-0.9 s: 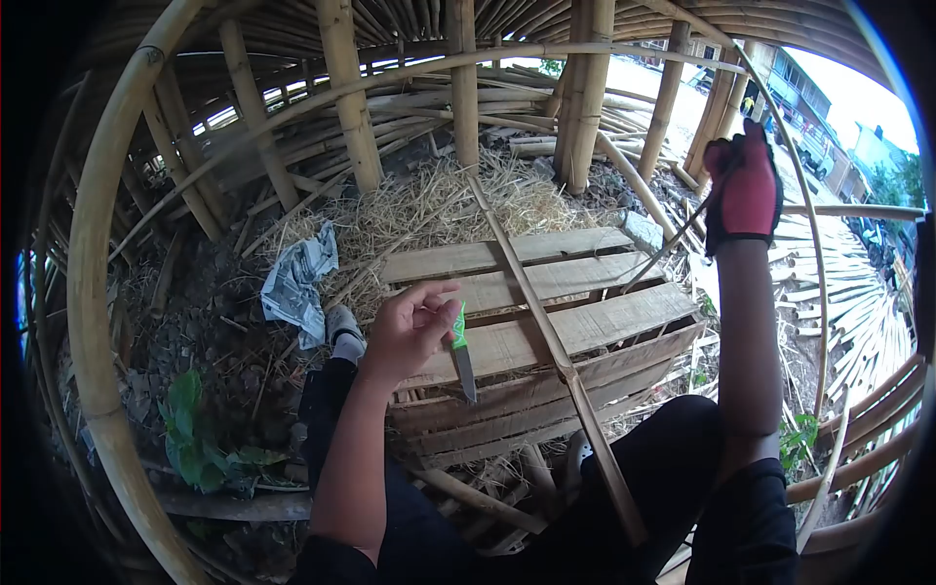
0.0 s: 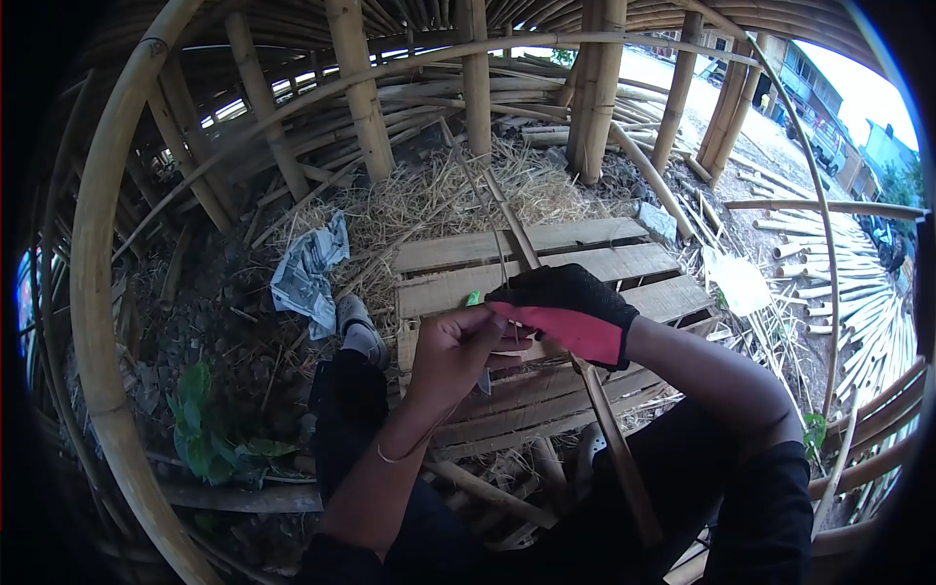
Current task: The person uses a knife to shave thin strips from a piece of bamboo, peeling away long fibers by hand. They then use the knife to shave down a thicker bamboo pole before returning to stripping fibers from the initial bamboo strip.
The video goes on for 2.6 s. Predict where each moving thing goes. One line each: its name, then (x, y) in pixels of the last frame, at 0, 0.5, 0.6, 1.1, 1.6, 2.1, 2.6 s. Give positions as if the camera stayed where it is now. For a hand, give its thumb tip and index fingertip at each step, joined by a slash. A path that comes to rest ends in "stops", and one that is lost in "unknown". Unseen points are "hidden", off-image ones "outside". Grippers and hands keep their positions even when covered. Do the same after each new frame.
thin straight bamboo strip: (502, 263) (463, 322) (470, 319) (589, 257) (568, 248) stops
long curled bamboo fiber: (443, 414) (442, 387) (444, 387) (449, 379) (514, 366) (471, 310) (517, 351)
left hand: (502, 314)/(515, 307) (496, 325)/(508, 322) (507, 327)/(517, 324) (484, 321)/(495, 314) (490, 314)/(491, 307) (420, 309)/(478, 284) (494, 355)/(500, 345)
right hand: (513, 303)/(501, 290) (583, 257)/(563, 259) (591, 247)/(569, 248) (627, 287)/(646, 293) (574, 254)/(560, 259) (558, 291)/(542, 285) (556, 340)/(539, 337)

